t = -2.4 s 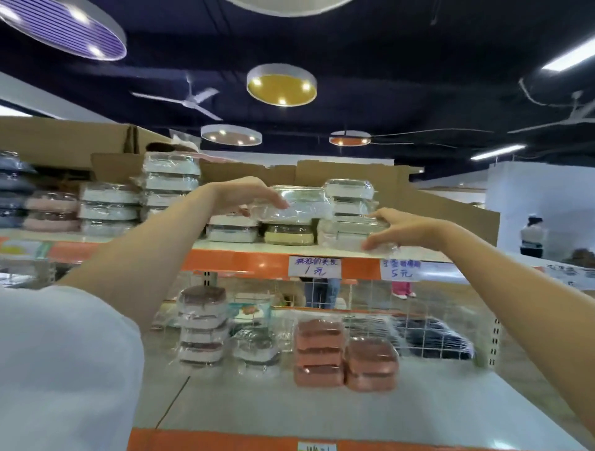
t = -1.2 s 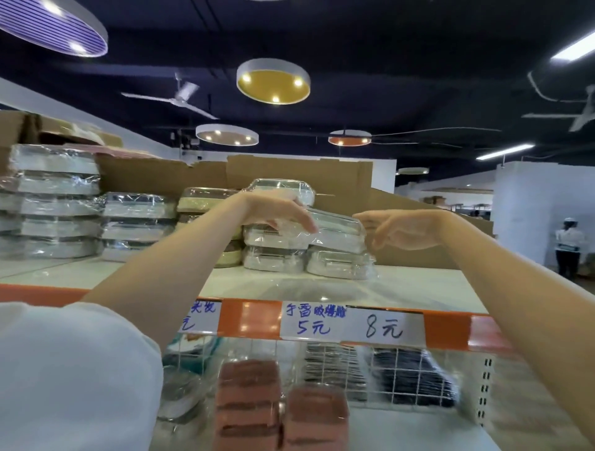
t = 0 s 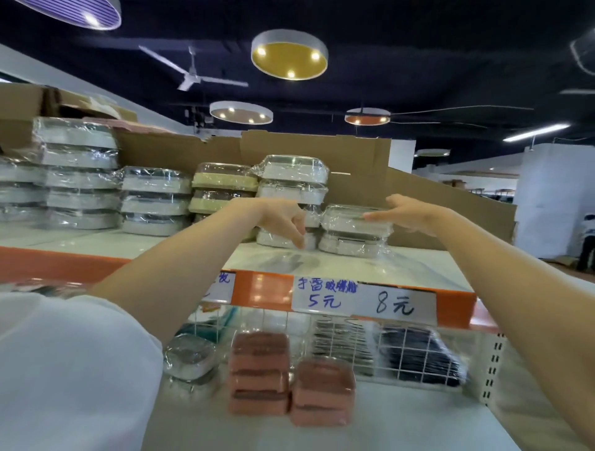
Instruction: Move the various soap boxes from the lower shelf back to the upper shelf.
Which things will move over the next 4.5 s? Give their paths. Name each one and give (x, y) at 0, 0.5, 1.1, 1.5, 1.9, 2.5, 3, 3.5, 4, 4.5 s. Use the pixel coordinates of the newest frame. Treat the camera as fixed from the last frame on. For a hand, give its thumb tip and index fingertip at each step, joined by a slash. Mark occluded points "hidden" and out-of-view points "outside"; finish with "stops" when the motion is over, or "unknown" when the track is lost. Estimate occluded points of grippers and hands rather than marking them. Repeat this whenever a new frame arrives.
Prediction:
white soap box with greenish clear lid: (191, 356) (191, 356) (191, 356) (191, 356) (191, 356) (187, 355) (209, 326) (211, 331) (200, 385) (253, 377)
white soap box with greenish clear lid: (191, 386) (191, 386) (191, 386) (191, 386) (191, 386) (191, 386) (208, 370) (198, 394) (160, 437) (186, 405)
left hand: (306, 246)/(302, 237) (261, 266)/(258, 256) (120, 411)/(130, 387) outside/(79, 413) (108, 407)/(118, 380) (137, 408)/(140, 385) (186, 395)/(186, 353) (166, 428)/(177, 370) outside/(132, 422) outside/(161, 368)
right hand: (359, 216)/(382, 199) (364, 245)/(389, 223) (221, 411)/(253, 377) (127, 450)/(171, 392) (140, 403)/(183, 366) (161, 383)/(204, 338) (184, 354)/(224, 311) (189, 360)/(228, 312) (146, 443)/(201, 387) (205, 440)/(264, 388)

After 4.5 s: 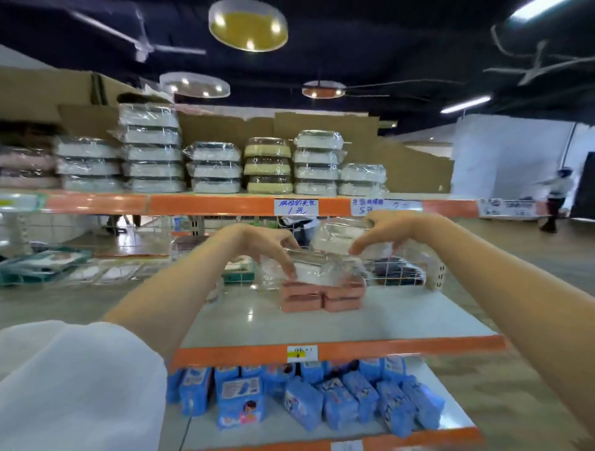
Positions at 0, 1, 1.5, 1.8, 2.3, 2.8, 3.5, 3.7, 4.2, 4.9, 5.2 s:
white soap box with greenish clear lid: (351, 238) (388, 165) (357, 161) stops
white soap box with greenish clear lid: (307, 268) (336, 162) (354, 142) (351, 143) (358, 135) (379, 130) (358, 145) stops
left hand: (298, 273)/(300, 245) (362, 167)/(329, 155) (371, 144)/(347, 141) (361, 146)/(339, 138) (369, 141)/(349, 133) (391, 134)/(372, 133) (340, 160)/(333, 158) (342, 164)/(335, 163) (353, 177)/(345, 176) (326, 218)/(320, 210) (289, 277)/(283, 265)
right hand: (350, 250)/(363, 236) (392, 176)/(398, 163) (369, 163)/(368, 152) (368, 164)/(363, 152) (380, 159)/(368, 144) (399, 136)/(387, 142) (370, 149)/(368, 144) (376, 148)/(373, 148) (388, 162)/(395, 147) (381, 213)/(387, 198) (356, 260)/(358, 246)

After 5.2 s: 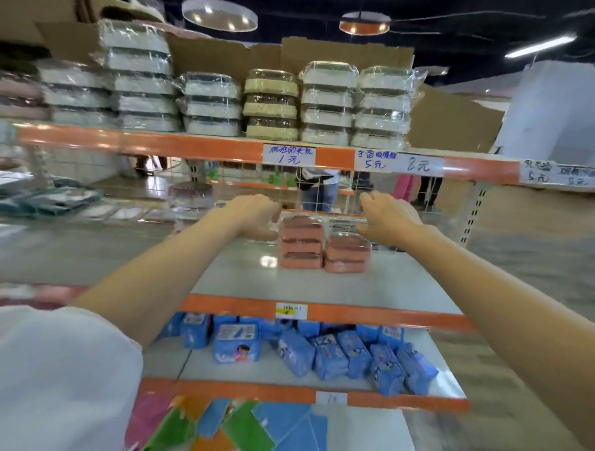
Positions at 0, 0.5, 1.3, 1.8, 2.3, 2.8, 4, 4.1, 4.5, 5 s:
white soap box with pink clear lid: (191, 194) (191, 194) (191, 194) (191, 194) (223, 197) (229, 202) (508, 143) (527, 117) (499, 97) (471, 116)
white soap box with pink clear lid: (191, 212) (191, 212) (191, 212) (193, 211) (200, 208) (207, 216) (452, 172) (461, 146) (442, 108) (443, 115)
left hand: (277, 232)/(273, 218) (239, 273)/(234, 258) (164, 230)/(155, 216) (178, 216)/(166, 194) (194, 218)/(188, 192) (208, 236)/(191, 210) (440, 173)/(430, 161) (453, 154)/(437, 146) (435, 109)/(433, 105) (437, 120)/(427, 115)
right hand: (356, 219)/(363, 203) (305, 264)/(303, 243) (185, 211)/(213, 190) (179, 203)/(215, 185) (224, 209)/(234, 201) (218, 210)/(252, 207) (501, 157)/(532, 168) (522, 136)/(542, 152) (493, 107)/(508, 119) (466, 122)/(474, 117)

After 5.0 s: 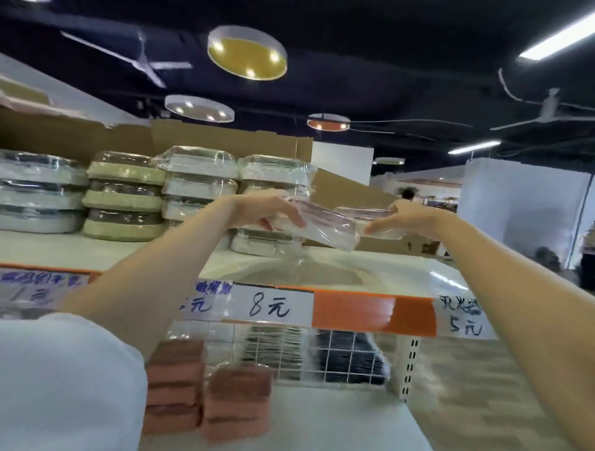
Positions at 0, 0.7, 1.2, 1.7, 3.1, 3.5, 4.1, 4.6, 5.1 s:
white soap box with pink clear lid: (370, 222) (337, 248) (341, 250) stops
white soap box with pink clear lid: (318, 223) (315, 225) (343, 208) (361, 213) hidden (340, 225) stops
left hand: (311, 230)/(310, 219) (312, 230)/(298, 213) (345, 219)/(324, 200) (326, 230)/(307, 216) (249, 247)/(236, 240) (37, 288)/(19, 276) outside outside outside
right hand: (359, 232)/(382, 221) (345, 257)/(347, 233) (370, 234)/(361, 223) (371, 220)/(358, 212) (325, 248)/(328, 234) (116, 259)/(140, 230) outside outside outside/(53, 337)

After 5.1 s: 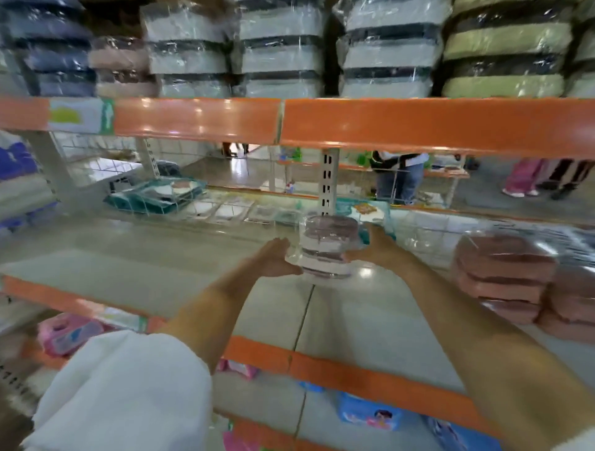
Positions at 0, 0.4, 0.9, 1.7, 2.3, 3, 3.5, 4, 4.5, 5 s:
white soap box with pink clear lid: (328, 233) (330, 236) (383, 244) outside hidden outside outside outside outside outside
white soap box with pink clear lid: (326, 259) (327, 260) (334, 256) (524, 344) hidden outside outside outside outside outside
left hand: (302, 267)/(287, 246) (310, 261)/(308, 224) (328, 277)/(329, 230) (535, 413)/(516, 335) unknown
right hand: (339, 259)/(361, 227) (331, 254)/(353, 215) (375, 268)/(414, 246) outside unknown

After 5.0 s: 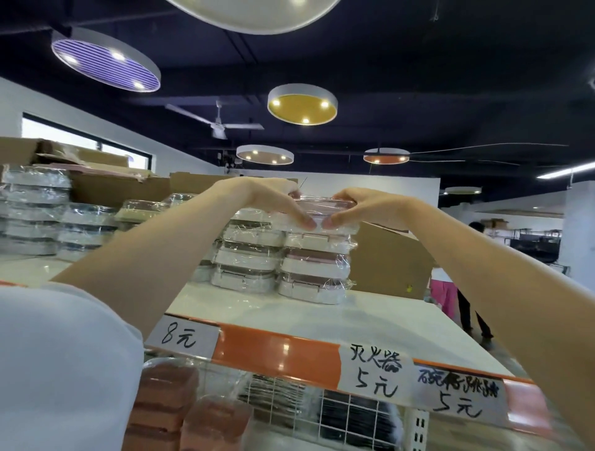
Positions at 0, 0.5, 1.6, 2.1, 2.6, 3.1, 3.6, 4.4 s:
white soap box with pink clear lid: (316, 213) (328, 210) (320, 217) (320, 217) (320, 217) (320, 217) hidden hidden
left hand: (322, 232)/(304, 207) (269, 240)/(266, 233) (270, 262)/(269, 255) (245, 313)/(245, 295) (135, 387)/(149, 350) outside outside outside
right hand: (322, 226)/(326, 208) (331, 220)/(341, 215) (333, 234)/(362, 210) (317, 301)/(348, 269) (166, 397)/(210, 362) outside outside/(33, 415) (13, 418)/(75, 380)

